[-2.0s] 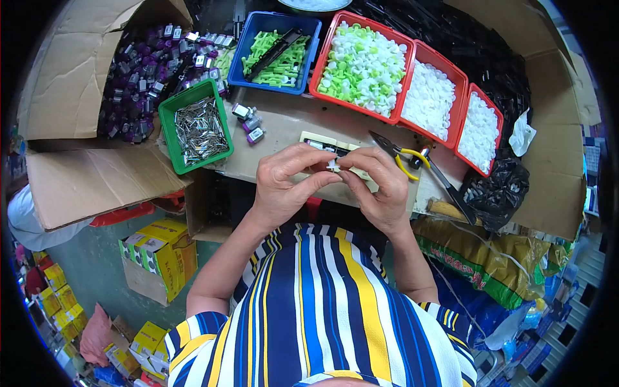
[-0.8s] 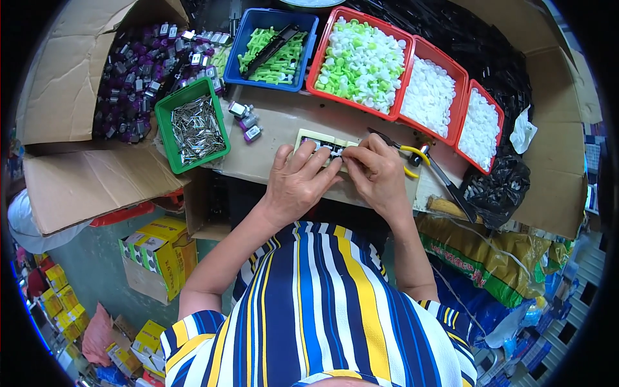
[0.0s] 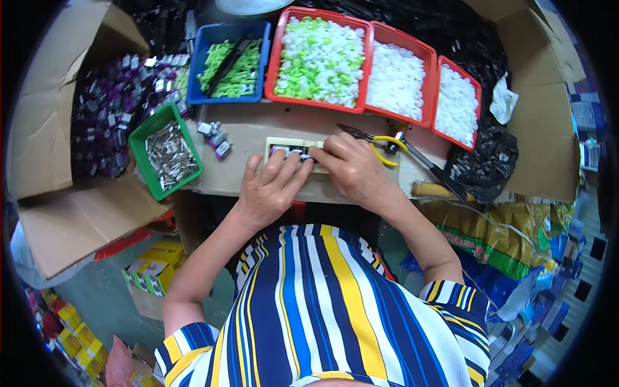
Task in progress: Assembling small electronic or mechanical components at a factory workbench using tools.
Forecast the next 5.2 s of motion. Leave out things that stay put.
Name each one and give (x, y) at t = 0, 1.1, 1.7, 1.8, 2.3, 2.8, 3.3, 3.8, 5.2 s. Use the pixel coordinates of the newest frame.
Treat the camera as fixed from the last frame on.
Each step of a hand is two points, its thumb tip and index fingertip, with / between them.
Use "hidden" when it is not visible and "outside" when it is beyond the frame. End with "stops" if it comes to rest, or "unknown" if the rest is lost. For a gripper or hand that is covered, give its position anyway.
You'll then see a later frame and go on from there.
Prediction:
grey plastic nozzle piece: hidden hidden hidden (462, 162) (449, 154) (448, 154) (447, 153) (446, 152) (343, 112)
left hand: (297, 177)/(305, 161) (297, 173)/(303, 160) (296, 168)/(299, 157) (295, 168)/(300, 157) (296, 167)/(300, 155) (281, 161)/(281, 146) (238, 78)/(241, 71) (242, 70)/(241, 69) (277, 101)/(283, 90)
right hand: (328, 167)/(315, 151) (320, 169)/(314, 157) (466, 166)/(473, 161) (464, 165)/(473, 161) (450, 156)/(454, 149) (426, 143)/(428, 138) (435, 152)/(435, 146) (443, 157)/(444, 151) (347, 122)/(349, 105)

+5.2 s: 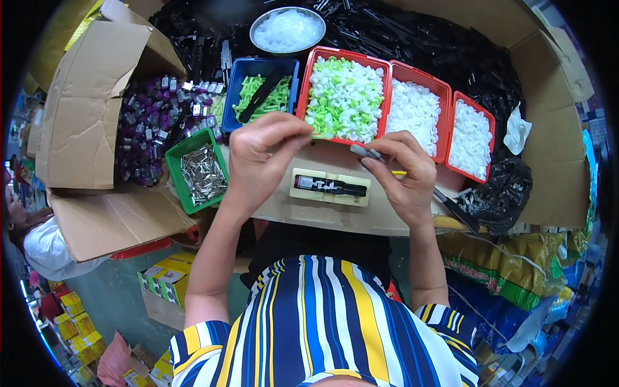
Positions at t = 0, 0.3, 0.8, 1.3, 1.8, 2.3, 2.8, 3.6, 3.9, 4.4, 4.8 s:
grey plastic nozzle piece: (362, 151) (352, 163) (344, 173) (342, 174) (349, 181) (350, 189) (357, 190) (350, 188) stops
green plastic lever: (318, 136) (334, 160) (334, 170) (330, 171) (337, 179) (337, 187) (341, 185) (335, 184) stops
left hand: (304, 139)/(310, 129) (318, 158)/(322, 149) (328, 171)/(332, 162) (325, 172)/(329, 165) (328, 181)/(334, 173) (331, 187)/(336, 179) (321, 193)/(327, 182) (326, 205)/(331, 194) (326, 205)/(330, 193) (327, 205)/(331, 193) (331, 201)/(337, 187)
right hand: (365, 160)/(367, 145) (361, 171)/(359, 157) (363, 185)/(356, 174) (350, 195)/(354, 168) (359, 196)/(362, 180) (362, 203)/(364, 188) (370, 204)/(372, 188) (364, 202)/(365, 188) stops

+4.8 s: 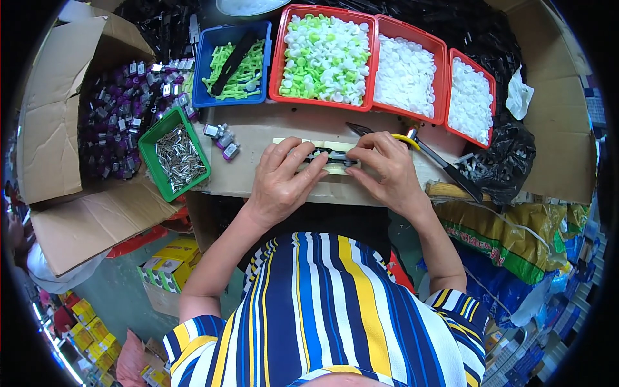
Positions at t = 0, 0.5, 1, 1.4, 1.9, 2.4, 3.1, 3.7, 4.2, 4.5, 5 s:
black plastic cover shell: hidden hidden hidden hidden hidden (463, 8) (319, 144) (350, 190) (344, 187) (348, 160) (310, 155)
left hand: (318, 172)/(324, 155) (318, 172)/(323, 152) (317, 169)/(324, 149) (305, 167)/(310, 150) (284, 159)/(286, 141) (288, 150)/(290, 128) (303, 134)/(301, 111) (299, 164)/(322, 146) (302, 170)/(321, 152) (267, 158)/(281, 136) (257, 160)/(268, 141)
right hand: (352, 172)/(354, 154) (351, 170)/(352, 154) (355, 168)/(356, 150) (436, 44)/(432, 32) (442, 14)/(433, 8) (461, 16)/(460, 3) (344, 169)/(336, 131) (367, 198)/(360, 175) (364, 195)/(354, 173) (360, 178)/(357, 152) (326, 169)/(324, 145)

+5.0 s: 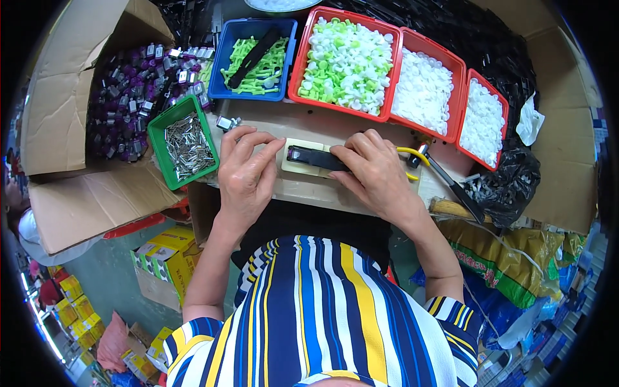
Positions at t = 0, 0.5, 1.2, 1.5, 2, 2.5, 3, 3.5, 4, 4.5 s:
black-handled mallet: (452, 184) (452, 184) (463, 187) (441, 194) (402, 193) (394, 196) (372, 178) (394, 171) (383, 188) (395, 201)
left hand: (268, 158)/(282, 140) (311, 173)/(319, 157) (326, 179)/(330, 161) (327, 177)/(331, 162) (328, 175)/(332, 161) (331, 184)/(338, 163) (329, 186)/(335, 163) (320, 183)/(328, 167) (309, 178)/(315, 160) (325, 182)/(336, 162)
right hand: (337, 175)/(337, 151) (337, 172)/(336, 149) (461, 190)/(464, 178) (441, 200)/(441, 183) (403, 201)/(395, 172) (392, 201)/(386, 173) (372, 178)/(357, 145) (384, 171)/(381, 137) (379, 187)/(373, 162) (393, 200)/(390, 174)

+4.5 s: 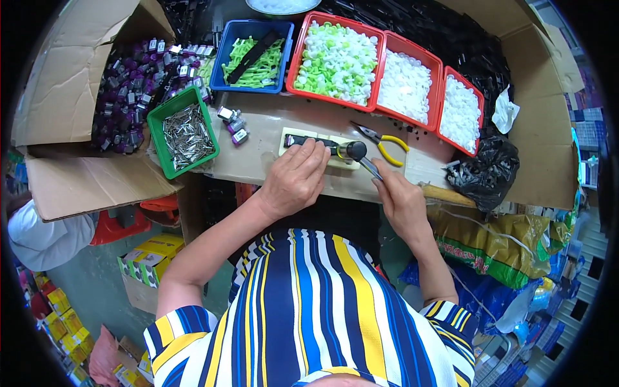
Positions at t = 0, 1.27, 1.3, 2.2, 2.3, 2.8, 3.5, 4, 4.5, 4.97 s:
black plastic cover shell: (325, 146) (328, 146) (327, 146) (330, 146) (329, 147) (340, 147) (332, 162) (341, 168) (349, 176) (348, 179)
black housing with motor: hidden hidden hidden hidden hidden (340, 149) (332, 165) (341, 171) (349, 179) (348, 182)
black-handled mallet: (384, 183) (434, 116) (433, 115) (429, 120) stops
yellow-handled pliers: (379, 139) (379, 139) (379, 139) (387, 147) (389, 151) (396, 153) (386, 159) (390, 172) (389, 176) (390, 182)
left hand: (316, 170)/(327, 150) (317, 171)/(325, 149) (318, 171)/(325, 149) (334, 165)/(340, 144) (332, 165)/(339, 144) (340, 140)/(348, 130) (333, 156)/(344, 147) (354, 178)/(358, 153) (353, 186)/(364, 163) (355, 192)/(366, 167)
right hand: (382, 184)/(378, 159) (426, 113)/(428, 101) (426, 112)/(429, 101) (385, 163)/(394, 157) (389, 165)/(396, 162) (394, 178)/(377, 160) (390, 177)/(380, 168) (389, 186)/(383, 174) (396, 194)/(375, 162) (386, 191)/(378, 171)

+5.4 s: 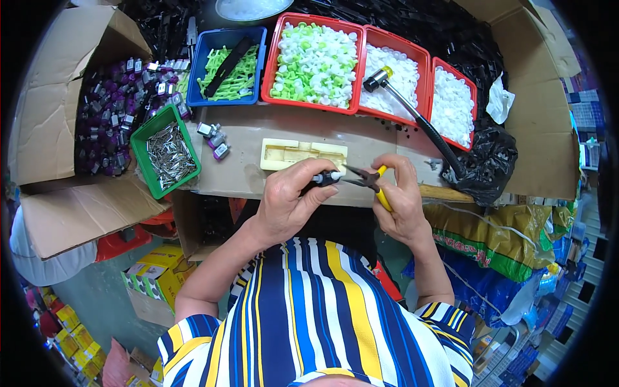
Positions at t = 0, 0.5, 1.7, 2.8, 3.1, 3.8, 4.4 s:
black plastic cover shell: (319, 180) (308, 208) hidden hidden hidden hidden hidden
black housing with motor: (319, 183) (308, 210) hidden hidden hidden hidden hidden
yellow-handled pliers: (373, 181) (360, 211) (373, 145) (365, 149) stops
long black plastic shell: (227, 68) (227, 68) (232, 59) (242, 72) (288, 133) (304, 156) (304, 155)
left hand: (335, 190)/(332, 167) (327, 220)/(331, 204) (239, 88)/(235, 82) (246, 77)/(240, 73) (292, 138)/(292, 133) (289, 173)/(295, 157) (290, 177)/(294, 160)
right hand: (377, 199)/(370, 182) (371, 212)/(376, 214) (379, 160)/(382, 147) (350, 156)/(354, 130) (316, 162)/(314, 130) (331, 168)/(324, 156) (337, 175)/(323, 159)

